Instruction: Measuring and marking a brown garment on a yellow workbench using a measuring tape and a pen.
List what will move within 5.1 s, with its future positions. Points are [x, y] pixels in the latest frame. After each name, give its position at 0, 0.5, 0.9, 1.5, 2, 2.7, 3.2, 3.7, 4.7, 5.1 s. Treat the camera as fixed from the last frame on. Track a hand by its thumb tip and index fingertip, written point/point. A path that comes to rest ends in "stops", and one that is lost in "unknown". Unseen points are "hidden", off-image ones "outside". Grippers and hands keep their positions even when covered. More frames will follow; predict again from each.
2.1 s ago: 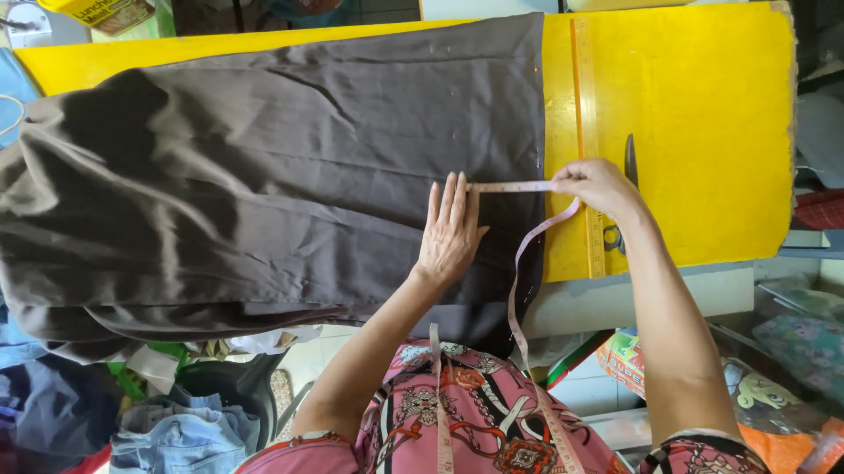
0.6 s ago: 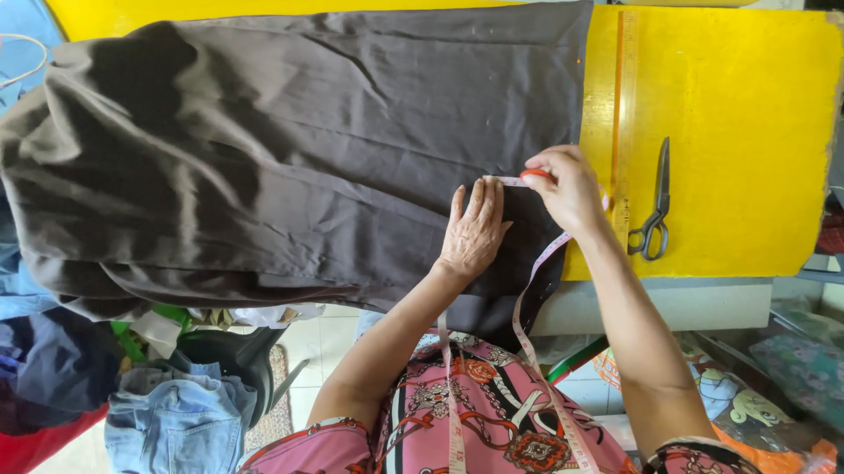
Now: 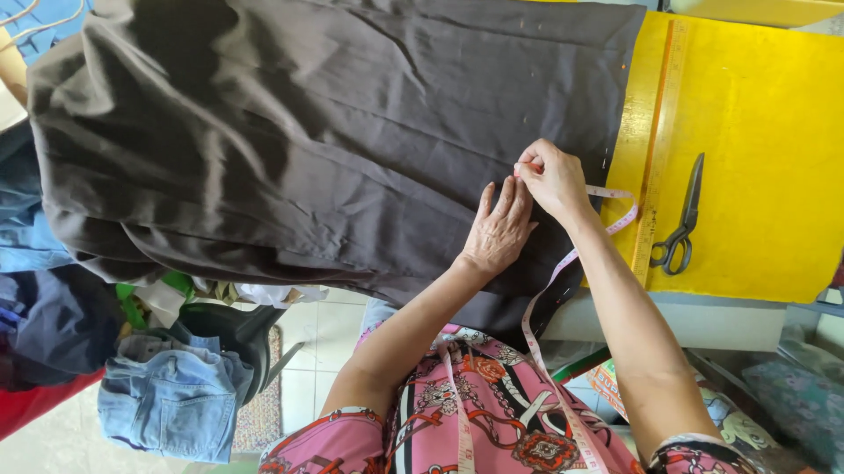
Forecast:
brown garment: [343, 145] [343, 145] [343, 145] [351, 150] [355, 142] [350, 123] [350, 126] [348, 124] [357, 136] [355, 141]
pink measuring tape: [567, 261] [571, 256] [583, 250] [585, 244] [575, 233] [577, 194] [578, 202] [671, 287] [651, 265] [649, 266]
red marking pen: [527, 169] [561, 147] hidden hidden hidden hidden hidden hidden hidden hidden
left hand: [537, 218]/[530, 187] [538, 219]/[533, 184] [539, 225]/[535, 186] [449, 184]/[441, 136] [386, 131]/[367, 87] [392, 73]/[368, 23] [522, 231]/[538, 188] [544, 243]/[564, 203] [338, 220]/[303, 187] [567, 229]/[581, 183]
right hand: [520, 167]/[522, 165] [566, 144]/[561, 140] [603, 202]/[613, 184] [612, 169]/[621, 154] [590, 145]/[593, 126] [599, 86]/[604, 63] [639, 124]/[639, 140] [736, 250]/[740, 238] [591, 226]/[590, 207] [587, 231]/[589, 208]

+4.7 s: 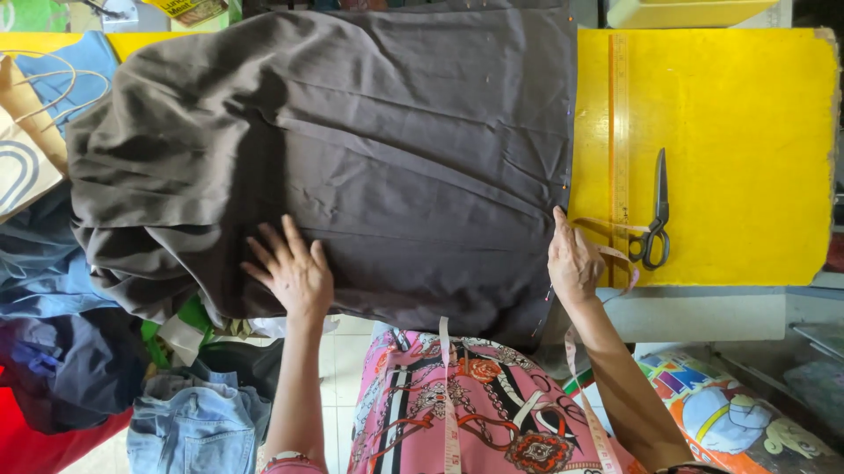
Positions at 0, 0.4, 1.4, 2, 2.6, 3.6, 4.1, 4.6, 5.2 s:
pink measuring tape: [620, 258] [620, 260] [570, 247] [554, 206] [557, 200] [555, 196] [555, 196] [607, 203] [589, 197]
red marking pen: hidden hidden hidden hidden hidden hidden hidden [513, 183] [494, 182]
left hand: [325, 244]/[292, 217] [538, 232]/[540, 187] [532, 251]/[541, 204] [507, 211]/[504, 200] [496, 199]/[495, 190] [513, 233]/[506, 199] [514, 236]/[505, 198] [518, 238]/[503, 201] [516, 236]/[501, 206]
right hand: [559, 227]/[556, 209] [559, 233]/[556, 211] [572, 248]/[574, 238] [568, 210]/[568, 206] [575, 204]/[574, 200] [573, 198]/[575, 195] [581, 192]/[586, 187] [502, 184]/[505, 178] [486, 184]/[492, 180]

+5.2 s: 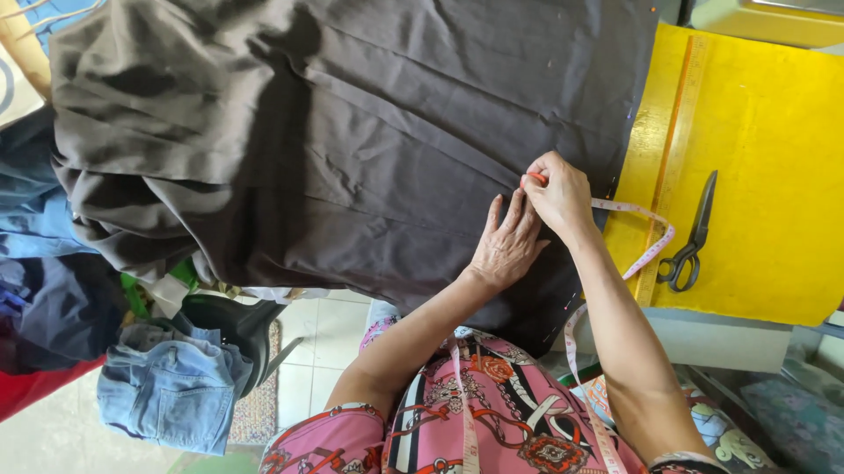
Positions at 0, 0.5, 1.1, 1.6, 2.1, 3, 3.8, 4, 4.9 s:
pink measuring tape: [640, 212] [571, 197] [595, 204] [588, 249] [579, 260] [585, 258] [616, 268] [616, 269] [574, 292]
red marking pen: [535, 178] [591, 160] hidden hidden hidden [635, 260] [521, 234] [519, 231] [629, 267]
left hand: [550, 240]/[541, 205] [549, 240]/[544, 200] [543, 199]/[533, 191] [518, 230]/[519, 217] [516, 245]/[512, 232] [528, 272]/[525, 246] [524, 278]/[518, 252] [524, 278]/[518, 253] [445, 210]/[446, 173]
right hand: [527, 178]/[533, 175] [596, 162]/[592, 153] [618, 216]/[624, 207] [613, 257]/[611, 252] [599, 267]/[599, 263] [615, 256]/[629, 251] [513, 230]/[516, 227] [513, 227]/[515, 225] [599, 251]/[611, 240]

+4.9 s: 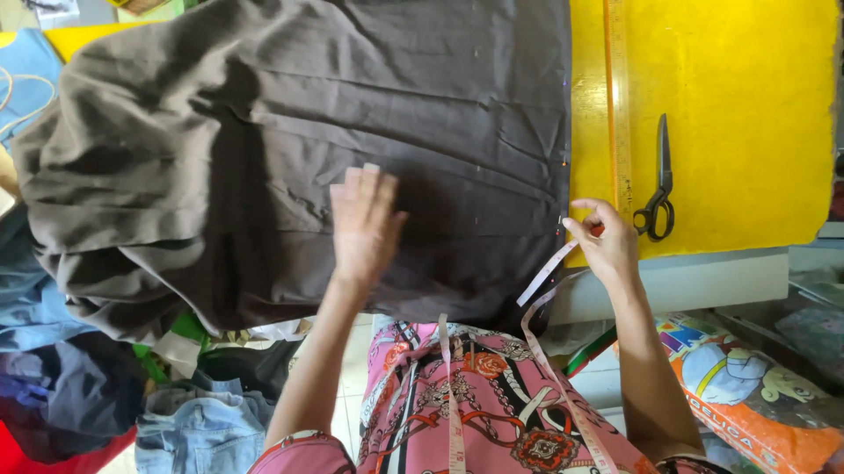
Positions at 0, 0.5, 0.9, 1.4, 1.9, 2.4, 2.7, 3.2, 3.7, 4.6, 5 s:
brown garment: [306, 161] [313, 159] [310, 149] [306, 133] [304, 131] [302, 139] [294, 147] stops
pink measuring tape: [551, 266] [540, 272] [545, 251] [552, 191] [555, 175] [591, 172] [578, 167] [575, 191] [567, 180] [557, 149] [554, 147]
red marking pen: [596, 229] hidden hidden hidden hidden [627, 180] hidden hidden hidden hidden hidden
left hand: [403, 216]/[392, 181] [346, 189]/[319, 149] [343, 149]/[315, 107] [343, 97]/[308, 57] [416, 168]/[395, 120] [479, 219]/[470, 162] [529, 258]/[535, 200] [550, 204]/[547, 172] [526, 183]/[523, 186] [499, 174]/[499, 159] [523, 200]/[505, 163]
right hand: [564, 221]/[573, 207] [530, 183]/[522, 173] [529, 140]/[522, 131] [530, 76]/[523, 70] [533, 65]/[524, 53] [613, 154]/[610, 150] [593, 178]/[603, 169] [593, 192]/[593, 181] [592, 182]/[588, 182] [576, 148]/[575, 143] [577, 143]/[576, 138]

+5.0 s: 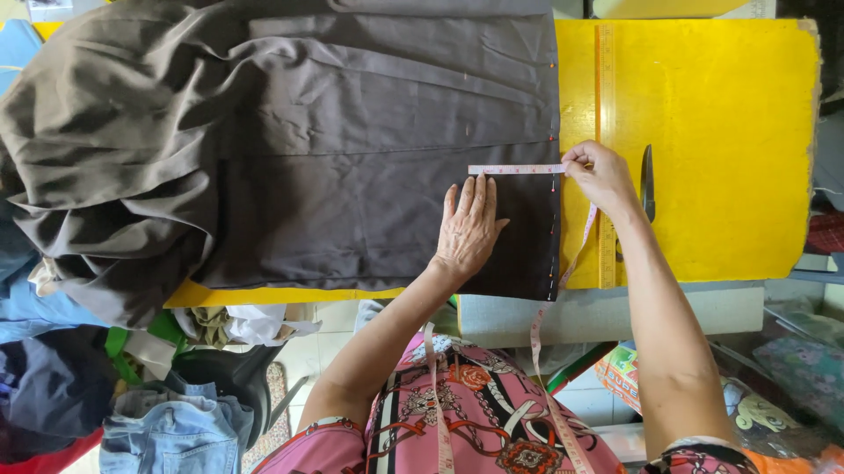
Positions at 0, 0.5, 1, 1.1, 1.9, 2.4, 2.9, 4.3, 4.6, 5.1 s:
pink measuring tape: [541, 169] [540, 168] [539, 169] [540, 169] [573, 168] [567, 167] [548, 169] [540, 216] stops
red marking pen: hidden hidden hidden hidden [488, 161] [481, 158] [598, 165] hidden hidden hidden
left hand: [508, 219]/[492, 181] [508, 215]/[489, 173] [511, 216]/[489, 174] [511, 216]/[489, 174] [516, 218]/[487, 178] [516, 218]/[488, 183] [492, 183]/[490, 178] [482, 243]/[486, 226] [494, 255]/[486, 226] [497, 257]/[485, 223]
right hand: [564, 165]/[563, 161] [563, 166]/[563, 159] [562, 165]/[563, 159] [568, 160]/[573, 152] [477, 159]/[485, 155] [472, 158]/[478, 155] [584, 128]/[587, 139] [566, 214]/[565, 212] stops

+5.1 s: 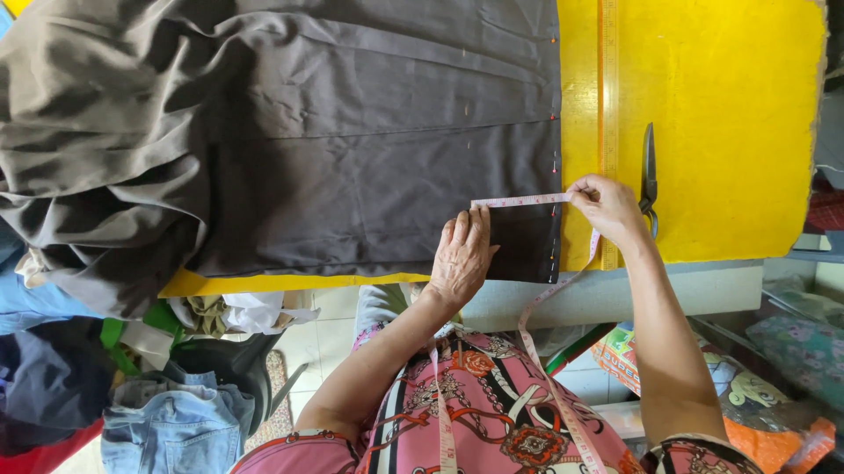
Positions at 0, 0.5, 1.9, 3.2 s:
pink measuring tape: [541, 199] [573, 195] [543, 200] [537, 255]
left hand: [498, 243]/[485, 209] [500, 245]/[485, 209] [482, 208]/[477, 202] [479, 259]/[476, 259]
right hand: [569, 196]/[569, 193] [494, 194]/[495, 188] [571, 203]/[576, 190] [567, 255]/[566, 251]

